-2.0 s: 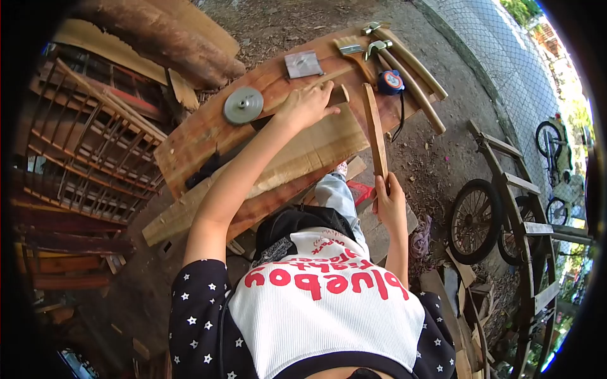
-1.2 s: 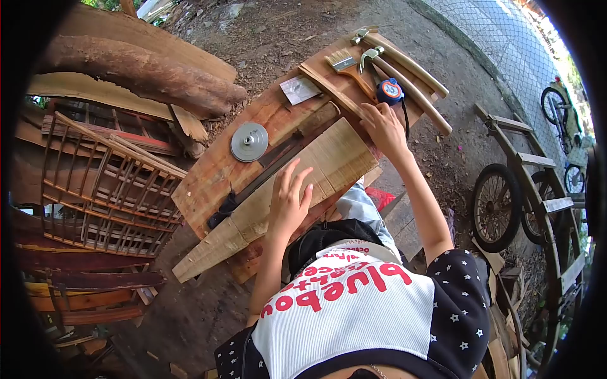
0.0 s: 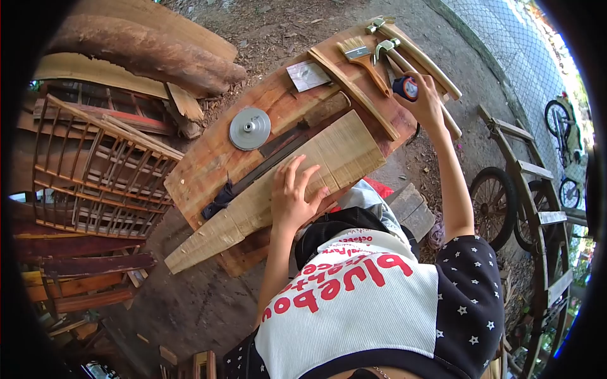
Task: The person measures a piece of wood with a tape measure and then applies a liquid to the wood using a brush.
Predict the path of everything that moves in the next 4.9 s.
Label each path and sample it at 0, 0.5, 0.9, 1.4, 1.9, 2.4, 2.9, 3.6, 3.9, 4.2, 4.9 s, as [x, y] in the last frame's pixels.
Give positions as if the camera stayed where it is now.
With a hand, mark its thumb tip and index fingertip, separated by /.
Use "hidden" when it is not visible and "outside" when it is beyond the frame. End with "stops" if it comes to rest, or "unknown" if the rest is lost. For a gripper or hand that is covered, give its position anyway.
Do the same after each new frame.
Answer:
blue tape measure: [406, 88] [316, 174] [254, 249] [254, 217] [267, 213] [290, 205] [382, 166] [393, 162] [391, 162] [389, 170] [391, 170]
left hand: [328, 187]/[317, 167] [265, 217]/[269, 206] [237, 260]/[244, 256] [166, 270]/[168, 267] [168, 266]/[170, 265] [169, 265]/[176, 263] stops
right hand: [395, 96]/[406, 72] [341, 165]/[300, 162] [242, 271]/[238, 246] [240, 239]/[242, 218] [250, 234]/[254, 215] [276, 225]/[280, 205] [384, 145]/[388, 141] [390, 146]/[395, 141] [387, 149]/[394, 143] stops

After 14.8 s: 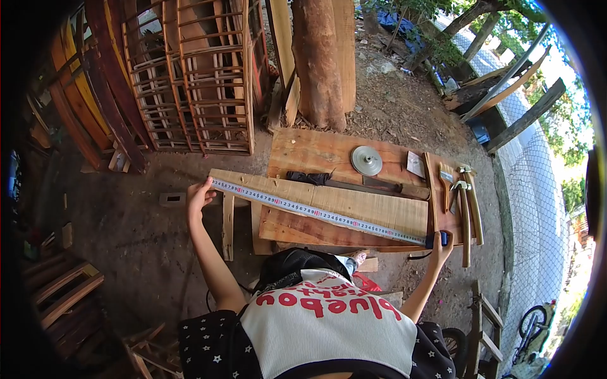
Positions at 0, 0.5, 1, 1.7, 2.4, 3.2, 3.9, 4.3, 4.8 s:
blue tape measure: [439, 239] [439, 239] [439, 240] [438, 241] [438, 245] [395, 230] [224, 182] [316, 191] [409, 245]
left hand: [211, 178]/[213, 183] [211, 178]/[212, 184] [210, 177]/[212, 183] [211, 177]/[213, 183] [212, 176]/[214, 182] [211, 177]/[213, 183] [177, 175]/[190, 173] [305, 170]/[307, 181] [414, 231]/[397, 236]
right hand: [438, 233]/[440, 233] [439, 233]/[440, 233] [439, 232]/[440, 232] [439, 233]/[440, 234] [440, 237]/[440, 237] [392, 226]/[394, 219] [218, 177]/[228, 168] [324, 183]/[323, 178] [399, 245]/[416, 236]

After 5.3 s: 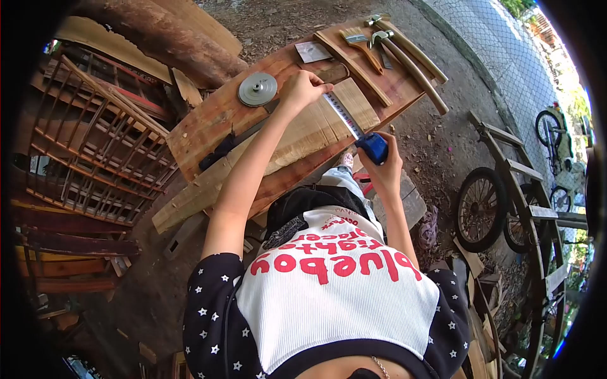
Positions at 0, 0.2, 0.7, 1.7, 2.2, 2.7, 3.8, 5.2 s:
blue tape measure: [373, 148] [370, 154] [361, 149] [360, 152] stops
left hand: [333, 90]/[319, 88] [331, 91]/[320, 93] [332, 95]/[321, 96] stops
right hand: [361, 149]/[376, 136] [359, 154]/[373, 144] [349, 151]/[364, 139] [347, 151]/[363, 141] [347, 158]/[365, 148] stops

